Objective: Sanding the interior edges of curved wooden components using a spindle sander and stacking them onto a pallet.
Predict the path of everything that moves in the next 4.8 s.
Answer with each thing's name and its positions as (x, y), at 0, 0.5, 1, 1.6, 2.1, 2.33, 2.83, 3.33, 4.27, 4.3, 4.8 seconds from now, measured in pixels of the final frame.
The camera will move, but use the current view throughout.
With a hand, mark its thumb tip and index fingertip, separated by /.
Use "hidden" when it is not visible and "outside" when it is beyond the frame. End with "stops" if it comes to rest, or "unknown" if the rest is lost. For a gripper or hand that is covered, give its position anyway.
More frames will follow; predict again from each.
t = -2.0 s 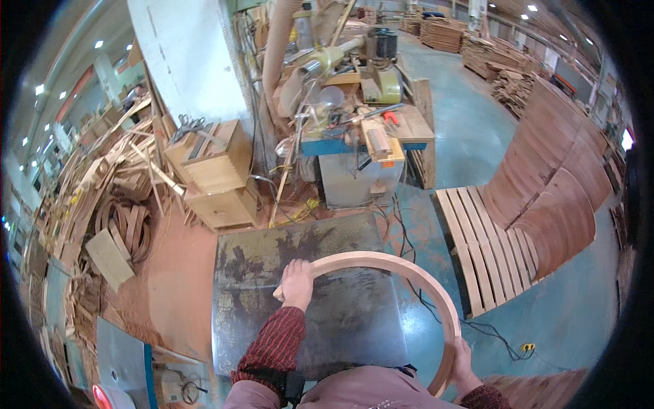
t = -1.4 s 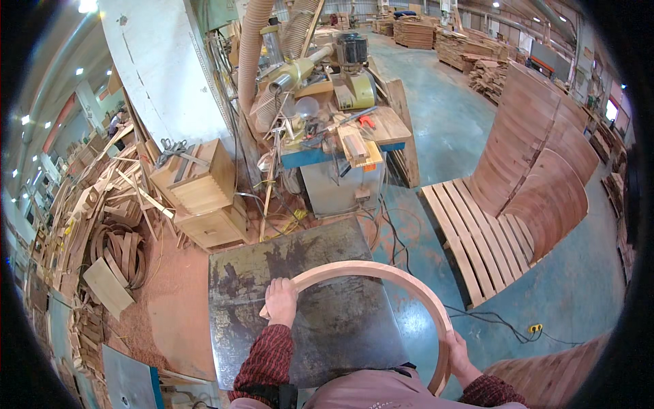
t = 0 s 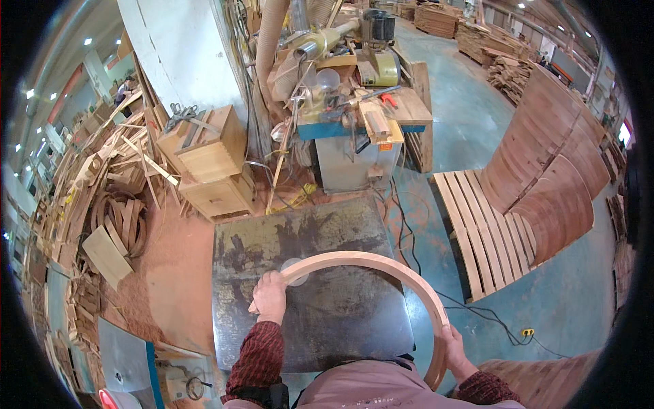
curved wooden arc piece: (386, 264) (370, 262) (336, 264) (307, 269) (291, 271) (291, 271) (316, 268) (293, 272) (243, 284) (240, 284) (195, 289)
left hand: (286, 284)/(277, 278) (279, 286)/(271, 283) (257, 303)/(248, 300) (236, 322)/(228, 323) (223, 334)/(215, 335) (222, 329)/(215, 330) (251, 300)/(242, 302) (230, 324)/(222, 330) (210, 354)/(207, 364) (209, 355)/(206, 365) (190, 356)/(189, 366)
right hand: (446, 327)/(440, 323) (444, 326)/(438, 323) (430, 317)/(424, 314) (404, 301)/(404, 301) (378, 290)/(381, 286) (385, 302)/(391, 286) (423, 326)/(423, 308) (399, 307)/(392, 288) (345, 286)/(331, 270) (342, 285)/(327, 270) (279, 264)/(264, 253)

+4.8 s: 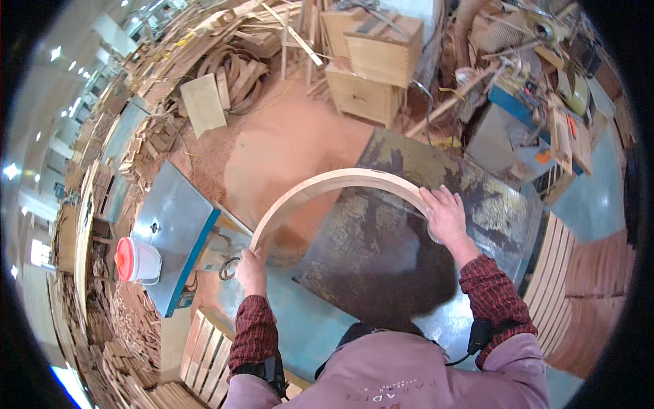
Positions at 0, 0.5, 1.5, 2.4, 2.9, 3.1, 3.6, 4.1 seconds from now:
curved wooden arc piece: (319, 184) (290, 196) (482, 315) (455, 356) (462, 356) (464, 354) (468, 347) (474, 332)
left hand: (260, 249)/(251, 259) (248, 262)/(241, 272) (389, 273)/(379, 266) (422, 280)/(409, 266) (427, 275)/(416, 260) (430, 275)/(418, 260) (434, 265)/(420, 251) (442, 244)/(431, 229)
right hand: (431, 209)/(424, 189) (429, 197)/(423, 181) (524, 299)/(529, 289) (512, 343)/(517, 337) (516, 343)/(522, 336) (517, 343)/(523, 335) (522, 334)/(527, 327) (526, 322)/(527, 317)

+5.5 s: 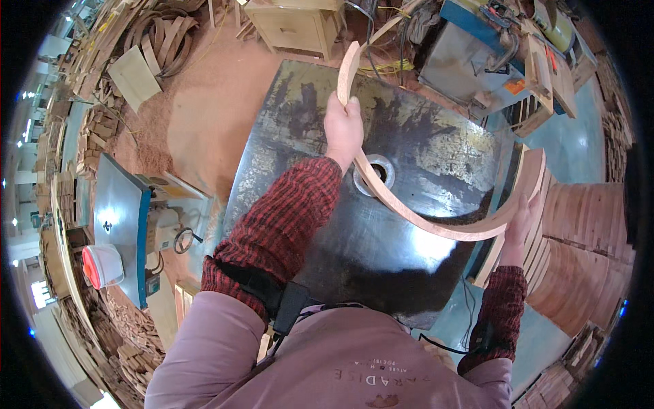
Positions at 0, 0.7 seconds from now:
curved wooden arc piece: (409, 216) (382, 184)
left hand: (353, 100)/(345, 98) (295, 71)/(293, 76)
right hand: (524, 195)/(533, 184) (495, 148)/(510, 141)

